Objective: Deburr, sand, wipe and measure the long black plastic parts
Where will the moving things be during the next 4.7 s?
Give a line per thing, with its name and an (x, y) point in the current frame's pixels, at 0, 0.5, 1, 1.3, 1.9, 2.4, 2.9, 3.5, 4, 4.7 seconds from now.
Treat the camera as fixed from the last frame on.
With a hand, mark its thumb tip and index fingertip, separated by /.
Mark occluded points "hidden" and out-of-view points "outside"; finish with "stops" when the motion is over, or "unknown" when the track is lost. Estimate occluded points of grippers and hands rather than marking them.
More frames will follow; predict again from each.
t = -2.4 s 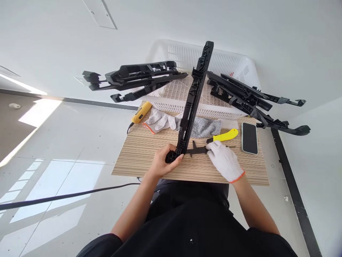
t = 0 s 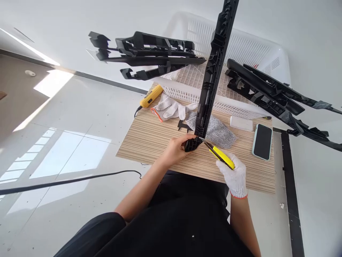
long black plastic part: (214, 70) (222, 77) (229, 77) (227, 75) (225, 80) (226, 82) (226, 82) (225, 83) (223, 82) (216, 76)
yellow utility knife: (219, 154) (216, 162) (213, 161) (212, 159) (218, 158) (211, 163) (211, 160) (209, 164) (212, 160) (212, 159)
left hand: (197, 148)/(197, 139) (196, 154)/(197, 145) (193, 151)/(196, 143) (196, 153)/(197, 144) (197, 158)/(197, 146) (197, 158)/(197, 146) (197, 158)/(197, 146) (197, 158)/(197, 146) (197, 158)/(195, 147) (195, 152)/(195, 145)
right hand: (215, 161)/(216, 152) (212, 167)/(213, 156) (209, 165)/(211, 154) (212, 164)/(213, 154) (214, 162)/(215, 155) (210, 167)/(210, 158) (210, 166)/(211, 157) (208, 168)/(209, 157) (210, 166)/(211, 156) (211, 166)/(211, 154)

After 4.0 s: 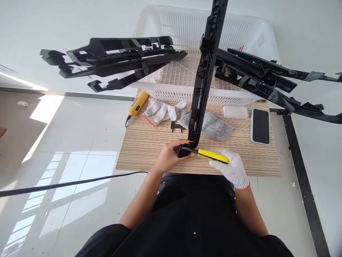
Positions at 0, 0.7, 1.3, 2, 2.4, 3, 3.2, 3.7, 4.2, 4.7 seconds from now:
long black plastic part: (206, 73) (199, 67) (196, 67) (204, 74) (201, 69) (202, 70) (201, 72) (201, 72) (201, 70) (199, 68)
yellow utility knife: (211, 155) (210, 153) (213, 149) (217, 149) (212, 158) (220, 148) (216, 153) (214, 157) (216, 157) (217, 157)
left hand: (194, 156)/(192, 145) (192, 150)/(192, 143) (194, 146)/(192, 140) (196, 153)/(193, 144) (196, 154)/(193, 144) (196, 155)/(193, 146) (195, 157)/(193, 147) (195, 154)/(194, 144) stops
right hand: (210, 161)/(210, 151) (210, 161)/(209, 149) (210, 157)/(210, 146) (214, 158)/(212, 148) (212, 163)/(212, 153) (218, 158)/(218, 149) (217, 162)/(216, 151) (215, 162)/(214, 152) unknown

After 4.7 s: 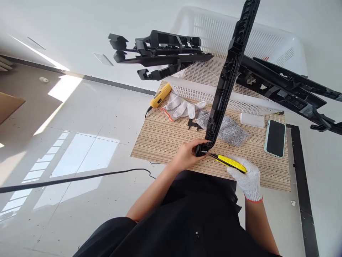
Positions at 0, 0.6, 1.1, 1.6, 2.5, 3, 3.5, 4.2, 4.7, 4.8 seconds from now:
long black plastic part: (230, 73) (218, 73) (217, 72) (217, 72) (224, 79) (225, 81) (222, 84) stops
yellow utility knife: (229, 161) (237, 155) (235, 155) (235, 154) (231, 154) (232, 151) (235, 152) (232, 150) (233, 150) (226, 157)
right hand: (227, 166)/(227, 157) (231, 163)/(231, 155) (229, 164)/(229, 156) (230, 162)/(230, 154) (227, 163)/(226, 153) stops

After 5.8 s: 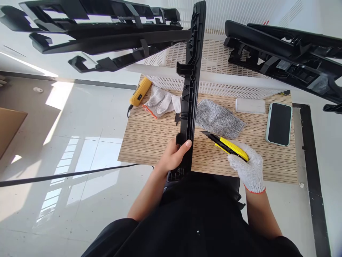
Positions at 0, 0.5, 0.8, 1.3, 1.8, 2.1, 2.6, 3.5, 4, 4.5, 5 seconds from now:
long black plastic part: (191, 86) (193, 84) (194, 84) (202, 88) (197, 89) (197, 90) (198, 92) (199, 86) (198, 85) (199, 84) (195, 84)
yellow utility knife: (228, 146) (217, 158) (216, 155) (219, 154) (229, 139) (231, 142) (231, 142) (210, 159) (214, 156) (211, 158) (216, 154)
left hand: (191, 141)/(187, 148) (178, 141)/(190, 133) (175, 139)/(189, 133) (180, 137)/(185, 139) (178, 136)/(184, 135) (178, 137)/(185, 135) (178, 137)/(185, 135) (183, 134)/(189, 140) (183, 134)/(188, 140) (183, 133)/(189, 138) (182, 132)/(186, 140)
right hand: (228, 154)/(227, 142) (218, 165)/(217, 153) (217, 164)/(215, 151) (217, 162)/(216, 149) (230, 148)/(235, 134) (265, 122)/(287, 120) (266, 120)/(286, 109) (212, 160)/(211, 152) (214, 159)/(217, 151) (214, 160)/(213, 152) (216, 157)/(216, 147)

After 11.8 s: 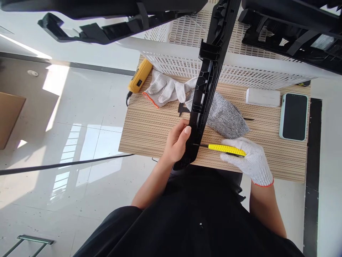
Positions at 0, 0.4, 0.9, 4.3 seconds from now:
long black plastic part: (208, 70) (209, 70) (209, 70) (217, 55)
yellow utility knife: (223, 149) (223, 150) (225, 148) (227, 141)

